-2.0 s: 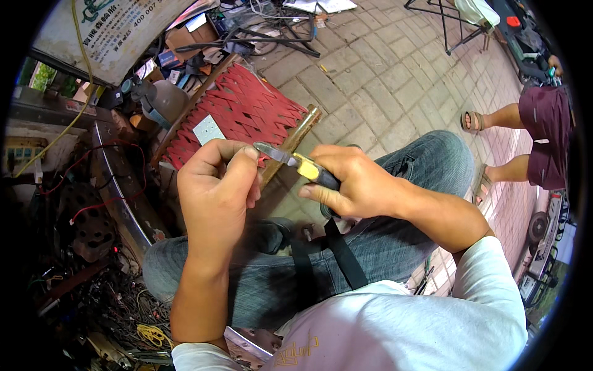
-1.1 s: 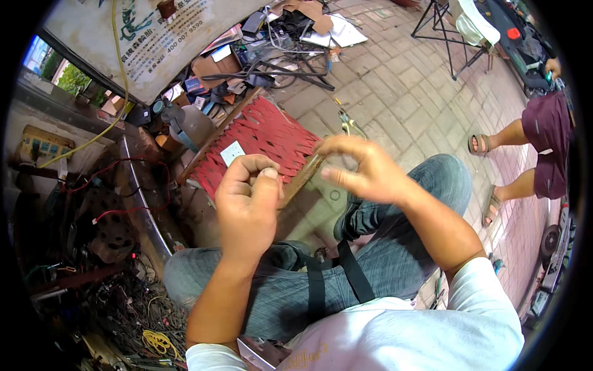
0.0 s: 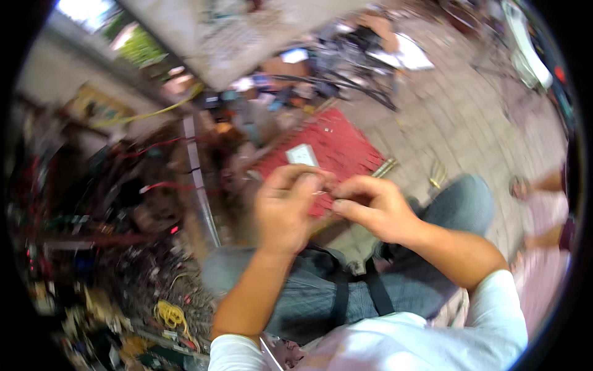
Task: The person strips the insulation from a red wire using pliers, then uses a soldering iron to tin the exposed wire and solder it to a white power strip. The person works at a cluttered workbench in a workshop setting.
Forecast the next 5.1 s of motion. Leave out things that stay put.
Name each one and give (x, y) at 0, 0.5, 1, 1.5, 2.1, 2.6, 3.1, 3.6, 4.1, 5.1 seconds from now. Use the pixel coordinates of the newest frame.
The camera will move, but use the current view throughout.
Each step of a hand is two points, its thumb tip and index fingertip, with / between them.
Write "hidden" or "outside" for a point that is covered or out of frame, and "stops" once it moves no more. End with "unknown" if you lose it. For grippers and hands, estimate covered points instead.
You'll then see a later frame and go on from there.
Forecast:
short black cable with red wire: (328, 190) (363, 165) (451, 168) (428, 183) hidden hidden hidden hidden hidden hidden
left hand: (314, 179)/(317, 169) (231, 207)/(245, 196) (248, 282)/(240, 266) (235, 275)/(238, 263) (50, 284)/(62, 287) unknown
right hand: (341, 207)/(337, 201) (363, 175)/(364, 168) (457, 173)/(457, 168) (436, 186)/(435, 174) (342, 160)/(353, 149) (394, 102)/(406, 98) (296, 76)/(308, 72) unknown

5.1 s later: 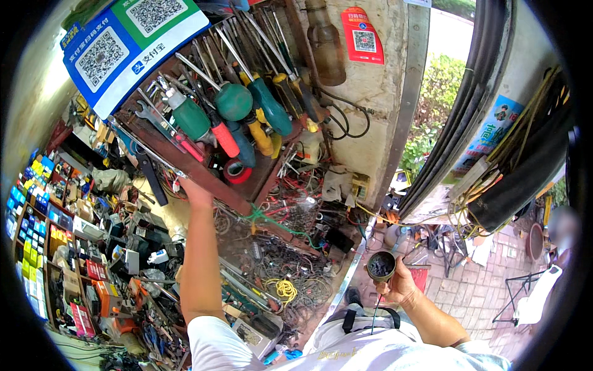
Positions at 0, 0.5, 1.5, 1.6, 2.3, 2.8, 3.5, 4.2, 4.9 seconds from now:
short black cable with red wire: (375, 310) (383, 320) hidden hidden (367, 279) (372, 279) (379, 281) (381, 292) (323, 293)
round tin of dark flux: (381, 265) (387, 275) (344, 268) stops
white spool of solder: hidden (220, 276) (333, 279) (334, 278) (341, 276) stops
teal-handled soldering iron: (359, 226) (359, 226) (359, 226) (359, 226) (359, 226) (360, 224) (370, 238) (424, 306) (421, 299)
left hand: (200, 150)/(195, 145) (210, 276)/(214, 265) (337, 282)/(331, 274) (338, 282)/(331, 274) (368, 280)/(370, 277) (371, 278)/(371, 278) (376, 271)/(378, 269) (378, 292)/(382, 288) (324, 294)/(322, 290)
right hand: (403, 255)/(376, 263) (403, 263)/(380, 270) (350, 267)/(349, 272) (351, 268)/(349, 273) (368, 284)/(366, 281) (363, 231)/(367, 230) (375, 242)/(378, 237) (422, 308)/(426, 301) (429, 308)/(434, 300)

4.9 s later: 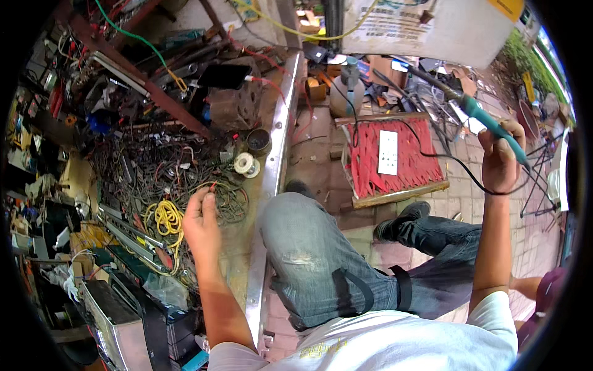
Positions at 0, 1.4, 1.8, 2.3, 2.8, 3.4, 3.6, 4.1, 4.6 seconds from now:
short black cable with red wire: (209, 193) (243, 148) stops
teal-handled soldering iron: (471, 107) (289, 127) (289, 127) (291, 128) stops
left hand: (209, 193)/(208, 188) (247, 149)/(244, 144) stops
right hand: (498, 136)/(494, 117) (299, 134)/(295, 123) (298, 134)/(302, 125) (300, 136)/(304, 127) (301, 135)/(307, 124) (301, 134)/(308, 126) stops

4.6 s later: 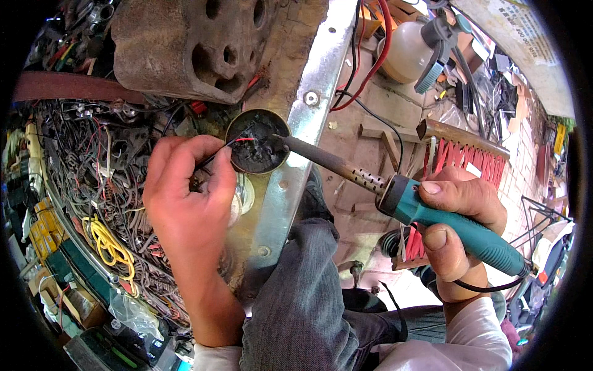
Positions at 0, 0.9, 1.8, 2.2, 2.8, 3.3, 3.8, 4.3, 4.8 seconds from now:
short black cable with red wire: (208, 160) (206, 163) (210, 222) (204, 225) (174, 333) (246, 283) (234, 278) (227, 266) (224, 272)
white spool of solder: (240, 196) (240, 196) (225, 202) (234, 209) (234, 209) (234, 209) (234, 209) (232, 198) (229, 199)
teal-handled soldering iron: (403, 199) (405, 203) (441, 210) (436, 208) (387, 206) (369, 193) (370, 182) (371, 147) (407, 174)
left hand: (218, 158)/(213, 146) (218, 158)/(212, 148) (244, 221)/(199, 186) (232, 243)/(217, 178) (152, 344)/(161, 327) (240, 280)/(254, 270) (212, 264)/(227, 259) (199, 245)/(211, 239) (217, 260)/(225, 248)
right hand: (426, 255)/(426, 194) (427, 263)/(428, 197) (472, 238)/(450, 190) (467, 234)/(445, 187) (401, 243)/(409, 182) (381, 221)/(375, 168) (385, 205)/(378, 151) (394, 132)/(378, 127) (436, 189)/(417, 144)

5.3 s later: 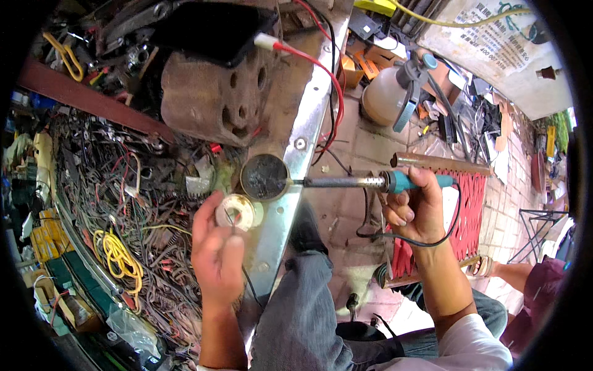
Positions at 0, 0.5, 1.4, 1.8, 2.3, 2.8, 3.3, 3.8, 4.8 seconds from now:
short black cable with red wire: (240, 262) (303, 253) hidden hidden (319, 364) (270, 288) (269, 265) stops
teal-handled soldering iron: (395, 182) (405, 189) (445, 197) (468, 245) (439, 234) (403, 256) (371, 249) (361, 254) (359, 254)
left hand: (234, 241)/(241, 238) (301, 258)/(304, 254) (318, 258)/(321, 265) (247, 350)/(258, 330) outside (263, 272)/(263, 272) (268, 259)/(271, 261) stops
right hand: (416, 168)/(399, 174) (428, 176)/(405, 181) (467, 183)/(429, 178) (486, 250)/(459, 225) (500, 245)/(449, 210) (422, 269)/(411, 235) (382, 256)/(381, 230) (369, 264)/(372, 235) (369, 266)/(368, 240)

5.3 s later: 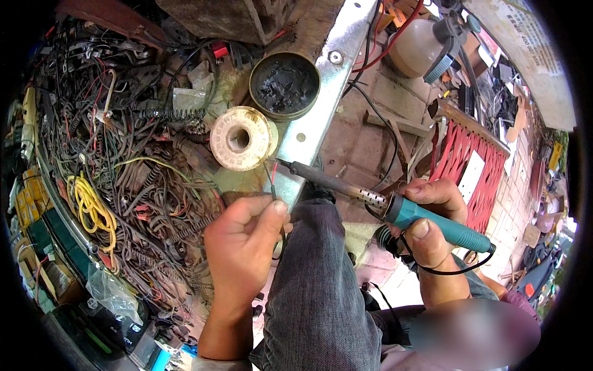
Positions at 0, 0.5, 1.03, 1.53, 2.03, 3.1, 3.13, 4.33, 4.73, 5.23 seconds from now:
short black cable with red wire: (276, 206) (276, 206) (275, 206) (274, 205) (276, 208) (276, 209) (276, 209) (282, 215) stops
teal-handled soldering iron: (402, 212) (402, 210) (400, 210) (401, 211) (410, 199) (410, 192) (410, 191) (426, 195) stops
left hand: (280, 205)/(279, 205) (280, 208)/(280, 210) (280, 208)/(279, 211) (280, 209)/(279, 211) (279, 212)/(279, 210) (280, 213)/(279, 211) (280, 213)/(279, 211) (286, 222)/(279, 219) stops
right hand: (414, 228)/(411, 194) (414, 226)/(410, 193) (414, 225)/(409, 193) (415, 227)/(409, 193) (430, 201)/(414, 178) (432, 189)/(416, 172) (432, 190)/(415, 172) (449, 191)/(430, 175) stops

